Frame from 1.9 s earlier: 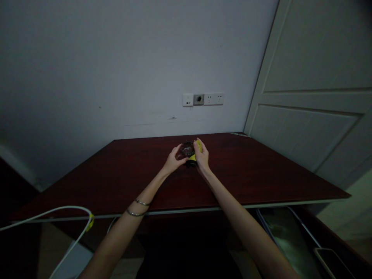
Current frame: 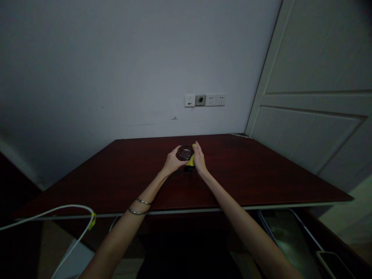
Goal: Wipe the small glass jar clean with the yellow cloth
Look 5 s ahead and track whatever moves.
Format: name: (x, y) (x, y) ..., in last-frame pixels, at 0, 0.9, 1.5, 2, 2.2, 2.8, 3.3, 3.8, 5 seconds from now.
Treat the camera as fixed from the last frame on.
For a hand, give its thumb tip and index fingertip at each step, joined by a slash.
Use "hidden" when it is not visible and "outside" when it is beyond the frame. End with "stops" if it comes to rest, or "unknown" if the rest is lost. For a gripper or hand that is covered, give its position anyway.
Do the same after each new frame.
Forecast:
small glass jar: (185, 153) (190, 154) (189, 154) (187, 155) (187, 154) (184, 148) (187, 149) (185, 150) (180, 146)
yellow cloth with black trim: (191, 162) (198, 156) (197, 157) (195, 159) (194, 160) (191, 157) (192, 156) (192, 157) (197, 151)
left hand: (188, 161)/(183, 147) (193, 166)/(188, 147) (192, 164)/(186, 147) (190, 164)/(185, 148) (191, 163)/(186, 149) (188, 155)/(182, 144) (191, 158)/(185, 146) (189, 158)/(183, 145) (183, 152)/(178, 143)

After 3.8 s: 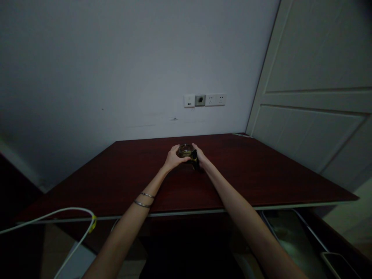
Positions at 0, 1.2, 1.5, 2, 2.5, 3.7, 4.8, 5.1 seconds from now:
small glass jar: (185, 150) (180, 147) (179, 146) (180, 147) (181, 148) (216, 147) (228, 154) (228, 155)
yellow cloth with black trim: (192, 158) (197, 152) (191, 157) (183, 164) stops
left hand: (189, 158)/(184, 146) (184, 153)/(179, 144) (182, 151)/(178, 143) (182, 151)/(178, 143) (183, 154)/(181, 146) (218, 153)/(216, 146) (229, 160)/(223, 152) (230, 162)/(223, 153)
right hand: (193, 144)/(187, 148) (197, 145)/(194, 148) (192, 152)/(191, 151) (189, 160)/(188, 150) (189, 156)/(187, 145) (221, 154)/(216, 145) (232, 160)/(227, 152) (233, 161)/(227, 154)

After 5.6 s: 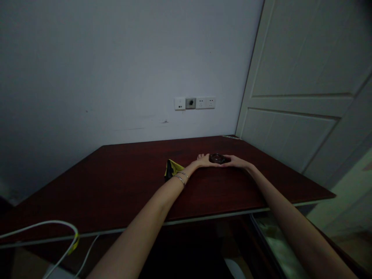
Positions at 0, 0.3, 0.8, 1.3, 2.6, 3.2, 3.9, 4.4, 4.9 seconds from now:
small glass jar: (217, 159) (217, 160) (217, 160) (217, 160) (217, 160) (217, 160) (184, 143) (152, 153) (140, 163)
left hand: (220, 167)/(212, 157) (213, 158)/(203, 150) (175, 145)/(174, 148) (160, 152)/(164, 155) (218, 166)/(209, 160) (219, 166)/(212, 161) (183, 150)/(184, 145) (147, 161)/(152, 155) (138, 169)/(143, 161)
right hand: (221, 166)/(216, 157) (220, 157)/(219, 146) (191, 146)/(189, 146) (183, 166)/(179, 162) (220, 164)/(222, 147) (220, 165)/(221, 148) (185, 149)/(191, 133) (150, 160)/(158, 143) (139, 170)/(148, 152)

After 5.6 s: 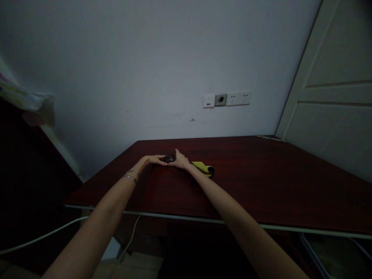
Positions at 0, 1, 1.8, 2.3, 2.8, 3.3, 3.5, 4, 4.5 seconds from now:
yellow cloth with black trim: (202, 169) (202, 172) (205, 155) (180, 170) (170, 169) (178, 175) (178, 175) (179, 176) (191, 178)
left hand: (167, 165)/(168, 157) (196, 167)/(203, 168) (200, 169)/(200, 164) (163, 170)/(166, 172) (156, 170)/(157, 169) (165, 180)/(163, 178) (163, 183)/(164, 176) (157, 174)/(160, 177) (166, 185)/(175, 183)
right hand: (167, 166)/(176, 149) (207, 181)/(198, 169) (218, 144)/(216, 141) (199, 166)/(197, 162) (187, 165)/(183, 162) (197, 169)/(192, 170) (198, 167)/(190, 166) (198, 167)/(194, 164) (216, 175)/(211, 176)

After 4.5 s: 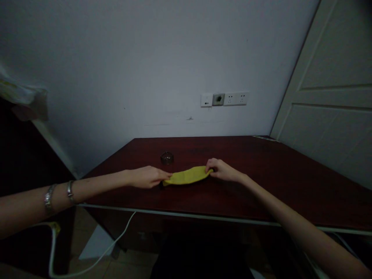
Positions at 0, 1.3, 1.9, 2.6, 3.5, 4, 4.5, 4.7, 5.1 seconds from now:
yellow cloth with black trim: (187, 176) (187, 191) (185, 188) (181, 171) (181, 172) (160, 172) (158, 172) (163, 167) (166, 160)
left hand: (161, 182)/(171, 181) (166, 185)/(164, 186) (165, 184)/(164, 180) (160, 178)/(165, 176) (165, 175)/(160, 176) (146, 172)/(144, 169) (147, 167)/(145, 164) (144, 168)/(145, 166) (151, 163)/(151, 159)
right hand: (211, 173)/(207, 174) (198, 175)/(196, 174) (197, 175)/(193, 175) (200, 173)/(196, 171) (197, 167)/(200, 167) (177, 170)/(179, 170) (177, 172)/(176, 170) (181, 167)/(179, 165) (185, 157)/(182, 155)

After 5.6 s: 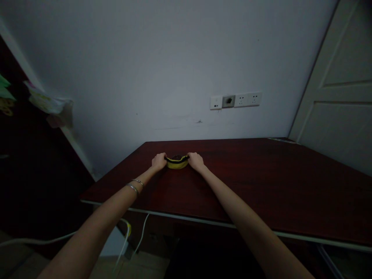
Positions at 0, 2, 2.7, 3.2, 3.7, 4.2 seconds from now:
small glass jar: (177, 159) (216, 158) (217, 161) stops
yellow cloth with black trim: (177, 164) (213, 165) (213, 167) (213, 166) (212, 167) (212, 150)
left hand: (165, 160)/(167, 158) (205, 150)/(209, 152) (205, 153)/(209, 154) (205, 157)/(201, 151) (202, 157)/(199, 150) (202, 136)/(204, 136)

